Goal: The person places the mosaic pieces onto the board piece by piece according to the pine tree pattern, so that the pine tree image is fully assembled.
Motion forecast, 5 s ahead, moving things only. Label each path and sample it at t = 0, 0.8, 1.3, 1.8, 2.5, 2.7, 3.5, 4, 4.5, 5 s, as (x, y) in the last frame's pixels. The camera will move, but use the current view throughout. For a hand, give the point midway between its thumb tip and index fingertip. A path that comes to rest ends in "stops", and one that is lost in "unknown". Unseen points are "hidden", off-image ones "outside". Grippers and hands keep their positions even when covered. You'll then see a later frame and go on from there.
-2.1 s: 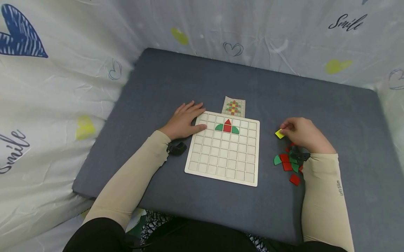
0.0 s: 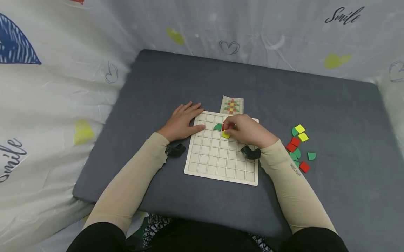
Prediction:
right hand: (224, 132) (222, 134) (221, 135) (222, 135) (224, 135) (228, 135) (249, 134) (263, 134) (279, 133) (285, 135)

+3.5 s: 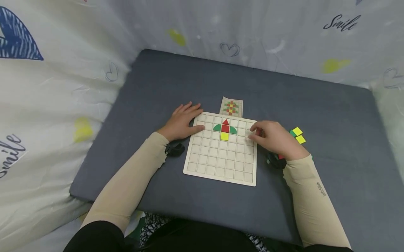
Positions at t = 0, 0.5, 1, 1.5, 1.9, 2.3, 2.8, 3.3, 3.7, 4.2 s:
red square tile: (293, 144) (293, 144) (293, 144) (293, 144) (293, 144) (292, 143) (291, 143) (281, 140) (279, 138) (273, 132)
right hand: (248, 136) (262, 136) (277, 135) (283, 138) (287, 141) (290, 143) (288, 143) (279, 139) (276, 137) (272, 131)

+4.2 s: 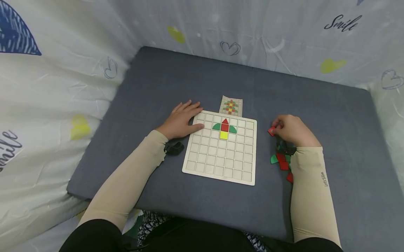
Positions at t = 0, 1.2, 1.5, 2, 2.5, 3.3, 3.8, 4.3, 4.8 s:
red square tile: (272, 132) (259, 129) (254, 130) (245, 131) (239, 135) (235, 137) stops
right hand: (272, 130) (260, 126) (255, 127) (247, 130) (240, 134) (236, 136) stops

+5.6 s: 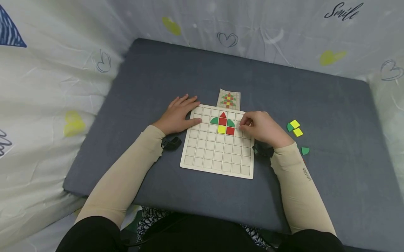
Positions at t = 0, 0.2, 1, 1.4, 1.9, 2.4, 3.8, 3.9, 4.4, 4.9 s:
red square tile: (279, 142) (279, 142) (279, 142) (279, 142) (279, 142) (277, 141) (257, 126) (254, 125) (242, 121) (230, 121)
right hand: (239, 128) (245, 126) (262, 126) (269, 133) (275, 141) (274, 142) (257, 124) (255, 122) (242, 119) (230, 119)

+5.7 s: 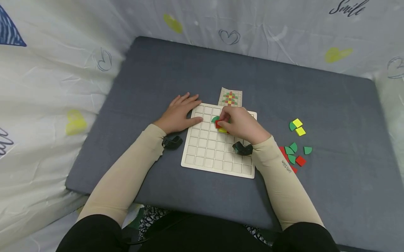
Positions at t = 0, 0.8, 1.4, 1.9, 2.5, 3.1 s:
right hand: (218, 123) (215, 126) (212, 127) (211, 130) (211, 129) (220, 127)

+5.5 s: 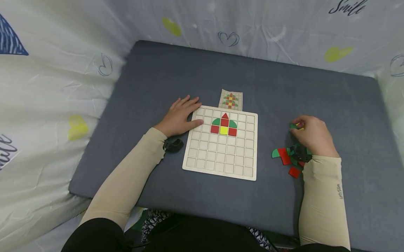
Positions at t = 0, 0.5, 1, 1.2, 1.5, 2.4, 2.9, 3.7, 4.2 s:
green quarter-circle tile: (293, 126) (293, 126) (294, 126) (291, 126) (288, 126) (288, 127) (280, 129) (260, 127) (247, 130)
right hand: (291, 127) (292, 128) (291, 128) (291, 127) (289, 126) (289, 127) (281, 128) (260, 124) (247, 127)

